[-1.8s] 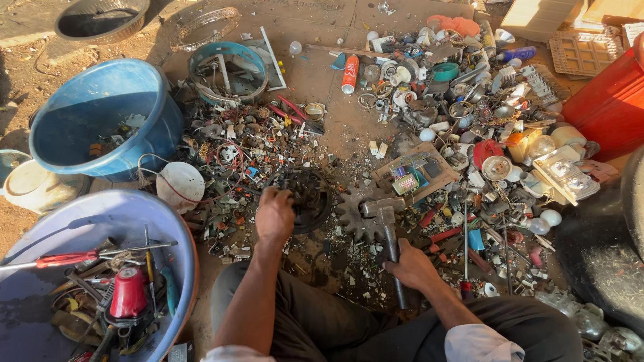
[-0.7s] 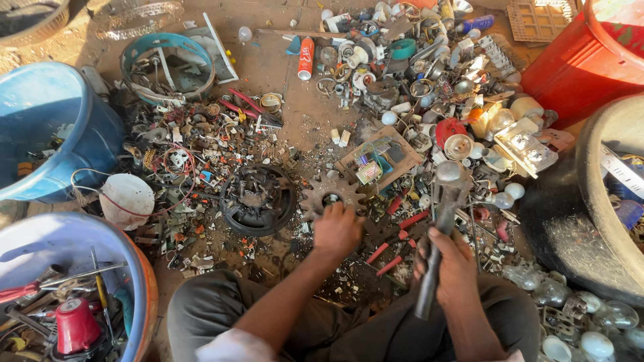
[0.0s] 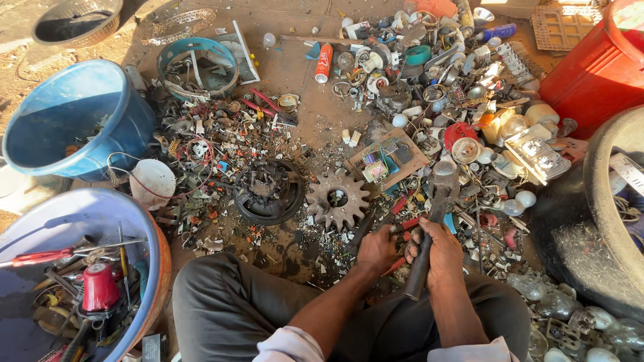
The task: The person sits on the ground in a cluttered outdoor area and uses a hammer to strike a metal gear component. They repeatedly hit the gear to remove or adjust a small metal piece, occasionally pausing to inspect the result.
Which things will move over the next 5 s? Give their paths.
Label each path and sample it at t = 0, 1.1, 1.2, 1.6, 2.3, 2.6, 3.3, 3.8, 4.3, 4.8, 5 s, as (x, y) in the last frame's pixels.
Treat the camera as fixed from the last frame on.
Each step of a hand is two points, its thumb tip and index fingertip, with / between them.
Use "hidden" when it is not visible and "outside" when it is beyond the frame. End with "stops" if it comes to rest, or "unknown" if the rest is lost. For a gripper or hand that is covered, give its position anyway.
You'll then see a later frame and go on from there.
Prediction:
metal hammer: (435, 213) (415, 217) (416, 217) (412, 217) (386, 212) (368, 215) (338, 206) (340, 206) (339, 195) (333, 192) (340, 194)
left hand: (395, 237)/(392, 234) (320, 202)/(316, 196) (319, 202)/(316, 195) (320, 203)/(318, 195) (321, 215)/(323, 205) (321, 213)/(323, 207) (321, 214)/(320, 215) (326, 213)/(321, 213) (326, 209)/(321, 213) (325, 208)/(325, 208) (326, 210)/(323, 214)
right hand: (425, 222)/(424, 223) (405, 223)/(405, 225) (404, 223)/(405, 224) (402, 223)/(403, 223) (379, 241)/(380, 225) (367, 253)/(383, 215) (350, 237)/(355, 202) (351, 243)/(352, 208) (349, 231)/(354, 197) (343, 230)/(351, 195) (340, 224)/(343, 190)

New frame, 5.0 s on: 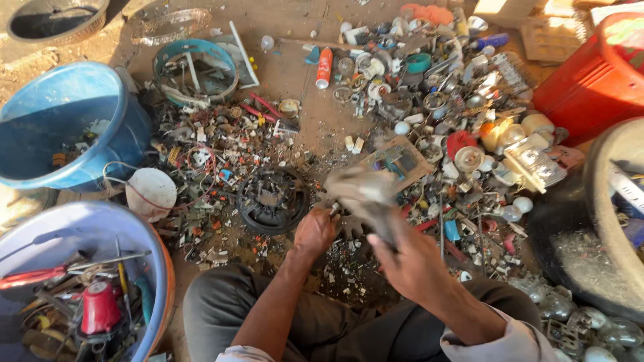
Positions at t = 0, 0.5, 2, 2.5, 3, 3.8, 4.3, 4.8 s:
metal hammer: (370, 206) (354, 206) (359, 210) (358, 206) (396, 275) (389, 269) (356, 223) (368, 221)
flat metal chisel: (333, 210) hidden hidden hidden (291, 192) (330, 204) (323, 201) (325, 203)
left hand: (336, 217)/(333, 221) (333, 218)/(331, 218) (333, 214)/(331, 217) (338, 220)/(334, 222) (310, 206)/(312, 203) (330, 216)/(331, 191) (326, 216)/(319, 188) (330, 217)/(319, 191)
right hand: (370, 237)/(373, 203) (359, 239)/(368, 204) (361, 241)/(364, 216) (364, 242)/(371, 216) (391, 275)/(390, 276) (378, 275)/(381, 276) (357, 255)/(369, 227) (370, 257)/(381, 229)

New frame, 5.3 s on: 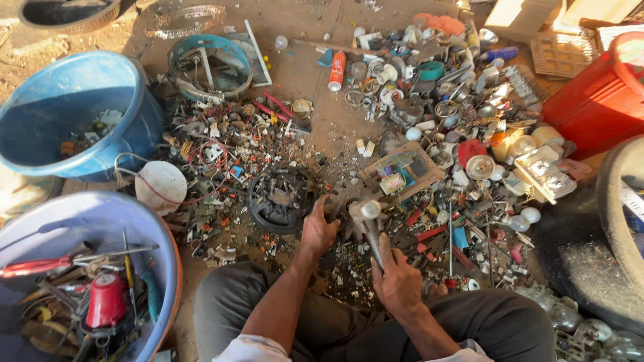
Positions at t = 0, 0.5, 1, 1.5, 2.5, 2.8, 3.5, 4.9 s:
metal hammer: (370, 227) (359, 233) (358, 233) (376, 244) (372, 244) (377, 235) (374, 237) (379, 253)
flat metal chisel: (331, 209) (328, 211) (328, 211) (334, 210) (331, 213) (334, 215) (332, 215) (324, 260)
left hand: (336, 224)/(323, 198) (334, 224)/(318, 196) (331, 224)/(317, 196) (335, 225)/(323, 194) (332, 226)/(334, 219) (335, 228)/(333, 217) (332, 227)/(333, 217) outside
right hand: (372, 262)/(384, 236) (367, 270)/(373, 240) (368, 269)/(374, 240) (371, 262)/(378, 242) (375, 251)/(370, 260) (373, 255)/(381, 242) (371, 257)/(372, 249) outside

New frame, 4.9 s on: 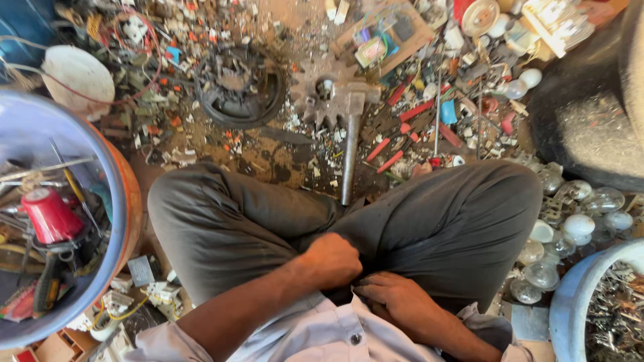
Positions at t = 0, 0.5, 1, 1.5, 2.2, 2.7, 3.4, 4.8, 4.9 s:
flat metal chisel: (285, 136) (285, 136) (285, 136) (285, 136) hidden hidden hidden (273, 76) (274, 77)
left hand: (347, 273)/(343, 274) (364, 232)/(364, 232) (335, 180)/(338, 167) (242, 98)/(228, 96) (301, 87)/(303, 82) (297, 93)/(295, 86) (295, 133)/(291, 134) (279, 70)/(285, 61) (280, 71)/(285, 63)
right hand: (370, 303)/(357, 288) (401, 236)/(383, 232) (434, 212)/(423, 221) (481, 198)/(486, 196) (358, 112)/(363, 102) (340, 122)/(357, 105) (333, 138)/(349, 136) stops

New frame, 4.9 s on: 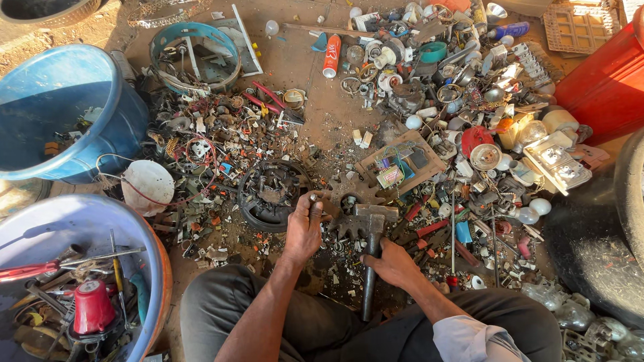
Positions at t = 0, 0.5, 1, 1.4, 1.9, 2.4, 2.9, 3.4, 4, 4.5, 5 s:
metal hammer: (373, 242) (373, 243) (373, 243) (372, 244) (383, 237) (389, 202) (373, 195) (370, 178) (346, 180) (338, 188) (340, 186)
flat metal chisel: (315, 213) (316, 213) (319, 213) (330, 205) (339, 207) (344, 208) (343, 210) (340, 206) (342, 207) (340, 214) (337, 213)
left hand: (319, 203)/(323, 195) (318, 203)/(323, 195) (322, 203)/(324, 193) (334, 211)/(331, 207) (340, 214)/(336, 213) (335, 218)/(338, 212) (334, 222)/(337, 211) (338, 213)/(335, 210) stops
right hand: (363, 259)/(377, 256) (363, 259)/(377, 258) (363, 259)/(376, 259) (362, 260)/(375, 258) (374, 246)/(377, 243) (396, 241)/(411, 202) (387, 244)/(400, 197) (387, 231)/(392, 190) (375, 220)/(375, 192) (365, 229)/(369, 212) (370, 219)/(373, 205)

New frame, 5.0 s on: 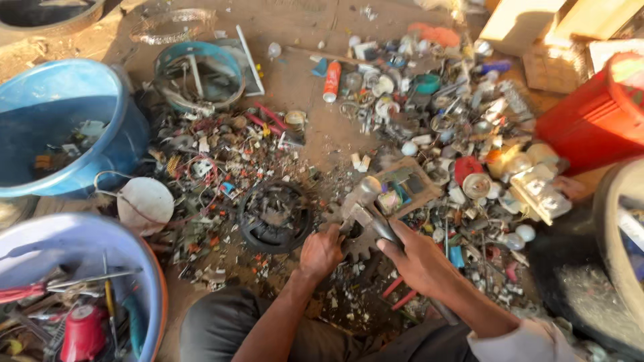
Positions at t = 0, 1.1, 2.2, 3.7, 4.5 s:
metal hammer: (372, 215) (405, 209) (332, 317) stops
flat metal chisel: (343, 232) (343, 227) (298, 220) (307, 222) (355, 252)
left hand: (343, 236)/(339, 230) (341, 233)/(342, 229) (317, 227)/(312, 225) (323, 232)/(319, 234) (362, 269)/(362, 268)
right hand: (383, 242)/(384, 227) (410, 249)/(409, 227) (365, 233)/(367, 233) (378, 294)/(383, 297) (371, 271)/(368, 269)

